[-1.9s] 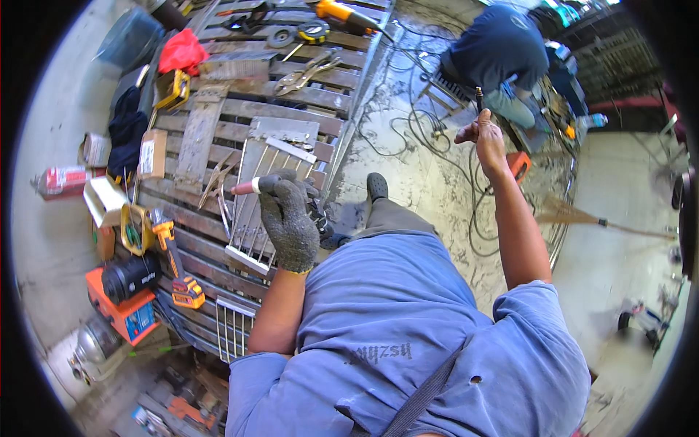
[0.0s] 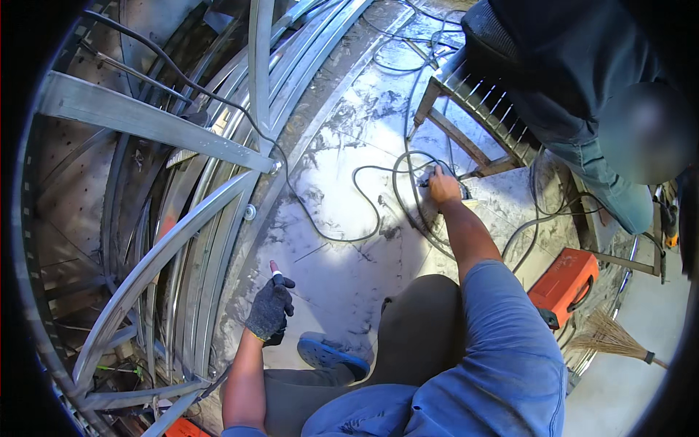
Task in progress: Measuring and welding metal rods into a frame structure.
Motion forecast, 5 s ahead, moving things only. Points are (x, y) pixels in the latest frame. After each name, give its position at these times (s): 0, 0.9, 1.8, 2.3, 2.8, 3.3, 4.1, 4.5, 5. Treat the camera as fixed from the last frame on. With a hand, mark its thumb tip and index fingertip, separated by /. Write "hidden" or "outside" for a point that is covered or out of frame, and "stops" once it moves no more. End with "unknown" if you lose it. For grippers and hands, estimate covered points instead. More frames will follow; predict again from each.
TIG welding torch with pink nozzle: (278, 286) (288, 281) (276, 283) (250, 288) (249, 291) (248, 298) (249, 301) (250, 301) (237, 296)
black torch back cap: (428, 178) (308, 239) (289, 248) (333, 239) (338, 245) (314, 255) (321, 243) (319, 248) (317, 236)
left hand: (283, 280)/(291, 286) (264, 254)/(298, 260) (241, 249)/(275, 254) (214, 262)/(251, 262) (213, 269)/(251, 267) (213, 275)/(253, 271) (211, 279)/(254, 276) (213, 279)/(254, 276) (241, 289)/(246, 277)
right hand: (431, 181)/(433, 184) (310, 241)/(299, 223) (292, 251)/(273, 224) (335, 235)/(339, 236) (338, 244)/(343, 241) (316, 253)/(323, 250) (322, 240)/(329, 239) (321, 239)/(324, 236) (326, 241)/(329, 240)

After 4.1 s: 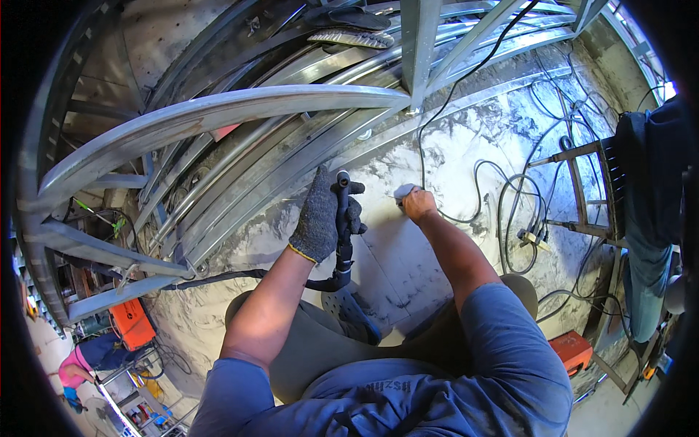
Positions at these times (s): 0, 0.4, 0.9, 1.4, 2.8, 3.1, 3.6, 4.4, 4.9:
black torch back cap: (402, 202) (399, 205) (421, 193) (666, 305) hidden hidden hidden hidden hidden
left hand: (317, 165)/(363, 190) (319, 166)/(362, 190) (359, 194)/(367, 186) unknown
right hand: (406, 200)/(410, 203) (407, 199)/(409, 197) (428, 203)/(429, 203) outside/(544, 396) unknown

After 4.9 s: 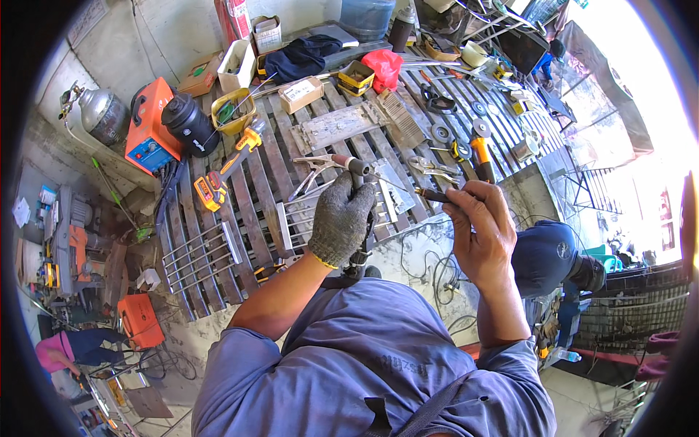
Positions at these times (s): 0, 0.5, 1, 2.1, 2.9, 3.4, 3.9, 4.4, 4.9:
TIG welding torch with pink nozzle: (359, 197) (359, 196) (368, 186) (384, 186) (394, 183) stops
black torch back cap: (435, 197) (420, 198) (398, 187) (412, 189) (417, 191) stops
left hand: (372, 185)/(374, 188) (372, 189)/(373, 191) (379, 190)/(374, 177) (392, 196)/(387, 183) (392, 186)/(385, 172) (396, 186)/(386, 172) (395, 183)/(365, 160) (397, 187)/(357, 154) (388, 184)/(350, 157)
right hand: (451, 205)/(454, 191) (436, 210)/(436, 195) (410, 198)/(410, 183) (412, 198)/(419, 185) stops

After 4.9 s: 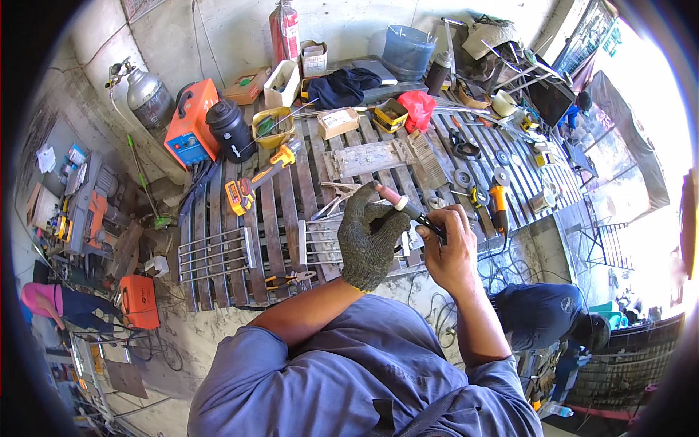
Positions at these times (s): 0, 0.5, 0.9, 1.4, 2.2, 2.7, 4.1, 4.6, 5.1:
TIG welding torch with pink nozzle: (407, 214) (400, 210) (402, 207) (404, 207) (382, 193) (385, 194) (372, 202) (367, 198) (376, 198)
black torch back cap: (433, 226) (421, 212) (429, 212) (429, 209) (407, 195) (410, 197) (397, 208) (397, 198) (407, 211)
left hand: (404, 215)/(373, 186) (399, 211)/(381, 193) (403, 212)/(386, 200) (405, 207)/(389, 198) (383, 190)/(357, 177) (389, 196)/(356, 176) (372, 194)/(354, 178) (367, 189)/(350, 180) (377, 200)/(339, 174)
right hand: (421, 226)/(431, 218) (422, 216)/(424, 210) (424, 215)/(429, 209) (424, 216)/(426, 209) (411, 198)/(409, 189) (414, 203)/(416, 197) (405, 212)/(408, 209) (408, 206)/(411, 201) (409, 213)/(411, 206)

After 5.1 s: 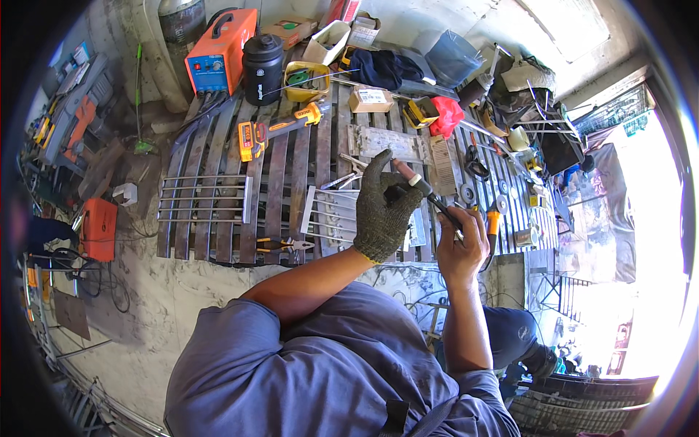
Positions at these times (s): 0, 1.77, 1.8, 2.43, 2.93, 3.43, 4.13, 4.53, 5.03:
TIG welding torch with pink nozzle: (421, 191) (431, 230) (432, 236) (430, 261) (432, 260) (455, 256) (442, 237) (431, 240) (407, 229)
black torch back cap: (446, 213) (445, 240) (445, 249) (448, 265) (447, 265) (482, 241) (470, 219) (448, 234) (415, 211)
steel rod frame: (354, 217) (354, 217) (354, 217) (354, 217) (354, 217) (354, 217) (354, 217) (350, 221) (342, 192)
flat metal jig plate: (367, 222) (367, 222) (367, 222) (367, 222) (367, 222) (367, 222) (367, 222) (366, 218) (358, 192)
left hand: (423, 193)/(390, 154) (426, 235)/(414, 200) (424, 245)/(421, 215) (415, 278)/(421, 263) (422, 276)/(421, 264) (514, 373)/(520, 336) (441, 335)/(452, 314) (354, 251)/(361, 211) (342, 217)/(357, 190)
right hand: (446, 215)/(451, 210) (449, 235)/(442, 251) (450, 239)/(443, 257) (450, 262)/(445, 269) (456, 275)/(449, 261) (433, 271)/(438, 270) (420, 244)/(426, 247) (411, 250)/(417, 250) (398, 242)/(403, 234)

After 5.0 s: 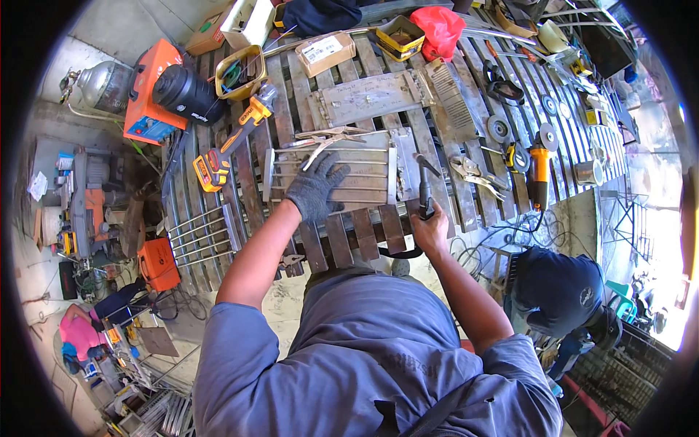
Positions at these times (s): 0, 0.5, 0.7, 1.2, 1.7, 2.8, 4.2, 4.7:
TIG welding torch with pink nozzle: (425, 194) (463, 228) (482, 249) (493, 257) (486, 239) (473, 226) (209, 342) (162, 234)
black torch back cap: (431, 168) (487, 218) (508, 248) (520, 249) (513, 225) (500, 200) hidden (163, 185)
steel rod frame: (330, 176) (325, 163) (322, 156) (356, 225) (352, 227) (370, 226) stops
left hand: (340, 203)/(348, 166) (324, 193)/(338, 147) (327, 184)/(331, 131) (376, 236)/(372, 202) (369, 230)/(357, 196) (382, 240)/(391, 209) (220, 357)/(215, 361) (166, 250)/(159, 250)
right hand: (415, 214)/(422, 201) (438, 245)/(447, 243) (458, 256)/(464, 252) (472, 261)/(476, 257) (461, 256)/(467, 249) (454, 251)/(464, 247) (408, 274)/(399, 254) (377, 258)/(375, 232)

